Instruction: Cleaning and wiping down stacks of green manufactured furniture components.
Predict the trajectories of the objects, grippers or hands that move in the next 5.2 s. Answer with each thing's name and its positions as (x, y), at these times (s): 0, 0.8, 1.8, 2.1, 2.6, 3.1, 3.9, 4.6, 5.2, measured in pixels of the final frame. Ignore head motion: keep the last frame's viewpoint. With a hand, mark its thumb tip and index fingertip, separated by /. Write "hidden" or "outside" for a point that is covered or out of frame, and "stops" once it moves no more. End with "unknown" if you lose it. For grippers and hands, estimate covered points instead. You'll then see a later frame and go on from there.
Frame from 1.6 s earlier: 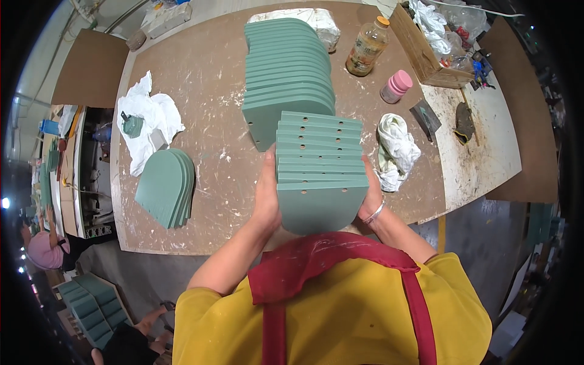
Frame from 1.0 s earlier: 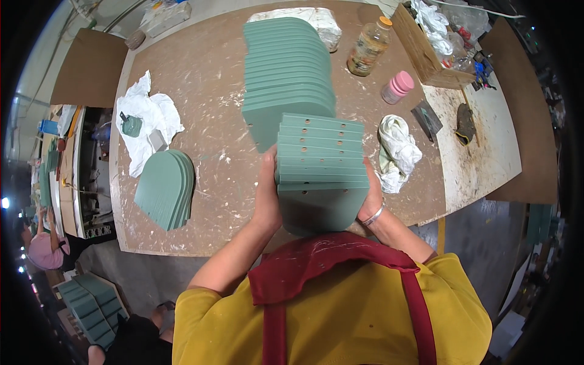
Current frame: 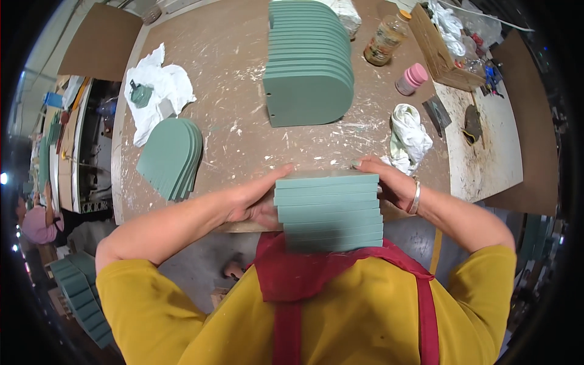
stack of green arched panels: (328, 213) (251, 173) (199, 163) (179, 148) (185, 129) stops
small stack of green arched panels: (170, 158) (170, 158) (179, 159) (164, 154) (146, 150) stops
stack of green arched panels: (308, 87) (308, 87) (308, 87) (308, 87) (308, 87) (308, 87) (308, 87) (333, 110) (322, 114)
left hand: (290, 169)/(299, 192) (234, 162)/(252, 150) (158, 148)/(159, 139) (147, 153)/(152, 149) (199, 151)/(208, 135) (287, 108)/(298, 109) (267, 101)/(262, 95) (315, 93)/(300, 75) (318, 133)/(320, 105)
right hand: (361, 162)/(353, 179) (310, 152)/(302, 148) (241, 178)/(255, 163) (214, 160)/(223, 149) (310, 52)/(306, 45) (274, 7)/(286, 8) (323, 27)/(326, 13) (366, 121)/(357, 116) (371, 114)/(385, 87)

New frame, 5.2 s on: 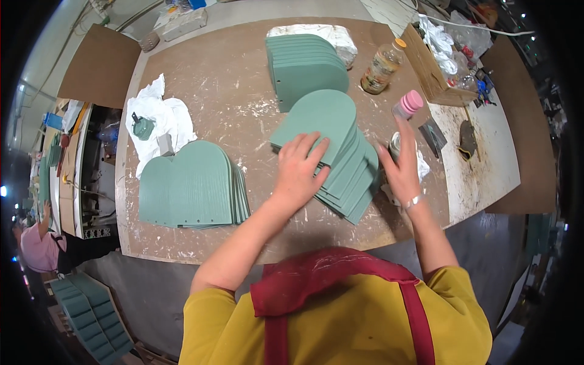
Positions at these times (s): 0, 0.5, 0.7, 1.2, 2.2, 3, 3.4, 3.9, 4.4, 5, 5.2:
stack of green arched panels: (327, 151) (324, 150) (328, 151) (348, 160) (350, 156) (357, 155) stops
stack of green arched panels: (306, 68) (306, 68) (306, 68) (306, 68) (306, 68) (320, 74) (316, 75) (294, 76) (241, 83) (224, 86) (224, 87)
left hand: (323, 169)/(325, 141) (302, 103)/(293, 108) (315, 115)/(306, 114) (338, 148)/(319, 134) (331, 132)/(321, 130) (300, 77)/(290, 29) (315, 86)/(319, 44) (296, 94)/(299, 50) (228, 110)/(207, 66) (221, 124)/(200, 84) (223, 121)/(201, 83)
right hand: (373, 147)/(386, 120) (318, 126)/(315, 115) (328, 132)/(323, 119) (395, 201)/(391, 190) (384, 140)/(371, 141) (364, 91)/(365, 66) (340, 94)/(340, 54) (323, 98)/(313, 50) (242, 91)/(216, 61) (254, 100)/(238, 50) (255, 101)/(241, 50)

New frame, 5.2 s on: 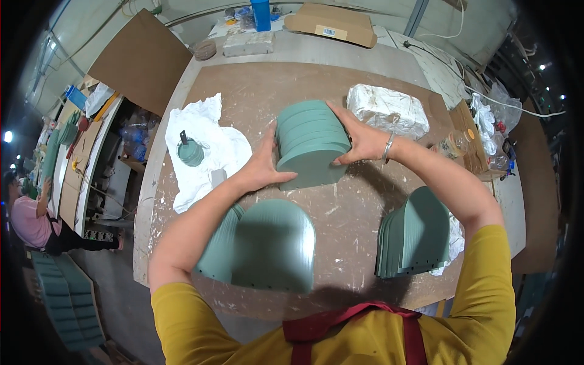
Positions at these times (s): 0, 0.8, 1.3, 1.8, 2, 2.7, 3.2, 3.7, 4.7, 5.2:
stack of green arched panels: (311, 143) (330, 147) (382, 141) (383, 137) (388, 138) (394, 140) stops
white stained rag: (454, 239) (454, 239) (454, 239) (454, 239) (454, 239) (472, 234) (489, 247) (496, 223) (436, 250) (503, 226)
plastic bottle with orange cap: (455, 144) (455, 144) (455, 144) (455, 144) (455, 144) (455, 144) (455, 144) (455, 144) (452, 138) (488, 216)
left hand: (295, 177)/(272, 124) (302, 187)/(289, 122) (356, 174)/(347, 112) (370, 167)/(348, 118) (374, 167)/(350, 116) (423, 158)/(422, 141) (498, 221)/(489, 214) (487, 159)/(473, 147) (455, 154)/(446, 130) (477, 226)/(492, 199)
right hand: (338, 165)/(329, 103) (354, 179)/(355, 114) (402, 170)/(404, 111) (396, 167)/(407, 115) (403, 168)/(411, 117) (477, 232)/(477, 225) (508, 243)/(502, 231) (493, 223)/(493, 211) (445, 263)/(452, 247) (506, 234)/(504, 215)

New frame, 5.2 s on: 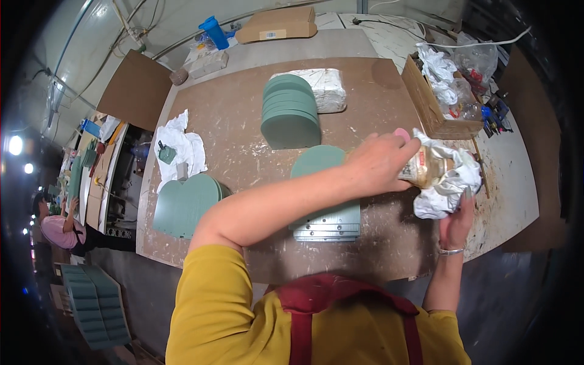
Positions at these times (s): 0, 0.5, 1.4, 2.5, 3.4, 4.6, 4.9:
white stained rag: (449, 178) (423, 204) (431, 202) (418, 194) (416, 169) (287, 81) (274, 69)
plastic bottle with orange cap: (418, 167) (380, 171) (385, 173) (380, 170) (371, 95) (349, 81) (349, 81)
left hand: (403, 181)/(414, 144) (382, 185)/(399, 159) (378, 187)/(395, 162) (371, 180)/(393, 160) (374, 103)/(359, 78) (268, 99)/(268, 95) (266, 100)/(266, 94)
right hand: (464, 189)/(460, 166) (441, 188)/(427, 171) (436, 193)/(428, 177) (433, 186)/(419, 174) (444, 170)/(427, 155) (301, 99)/(299, 86) (292, 83)/(290, 74)

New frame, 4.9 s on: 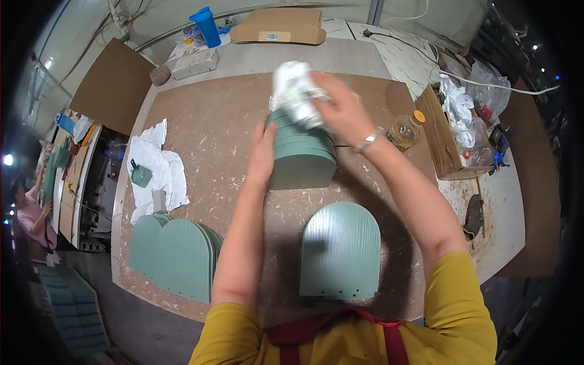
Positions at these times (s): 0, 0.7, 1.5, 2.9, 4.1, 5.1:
white stained rag: (297, 93) (286, 114) (280, 110) (288, 112) (295, 106) (339, 123)
left hand: (272, 125)/(271, 114) (289, 119)/(281, 109) (280, 121)/(281, 109) (276, 116)/(277, 106) (278, 119)/(278, 109) (307, 164)/(289, 117)
right hand: (310, 110)/(307, 97) (303, 115)/(306, 103) (296, 116)/(294, 103) (295, 116)/(295, 104) (311, 114)/(306, 101) (342, 117)/(334, 108)

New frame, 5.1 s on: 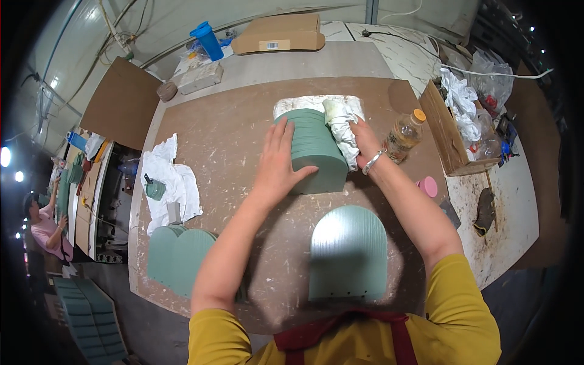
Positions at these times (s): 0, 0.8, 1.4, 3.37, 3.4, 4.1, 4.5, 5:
stack of green arched panels: (314, 151) (314, 152) (310, 167) (294, 165) (295, 164) (310, 152) (304, 156) (309, 159)
white stained rag: (342, 128) (348, 126) (292, 141) (302, 130) (297, 134) (338, 129) (304, 134) (301, 134)
left hand: (313, 170)/(292, 126) (310, 183)/(292, 132) (310, 186)/(290, 137) (304, 179)/(280, 133) (306, 178)/(281, 131) (309, 175)/(280, 129) (308, 175)/(277, 138) (307, 167)/(286, 142)
right hand: (345, 122)/(337, 113) (346, 114)/(342, 109) (298, 138)/(300, 125) (300, 154)/(297, 138) (304, 154)/(301, 139) (335, 141)/(336, 123) (314, 149)/(301, 130) (307, 155)/(294, 145)

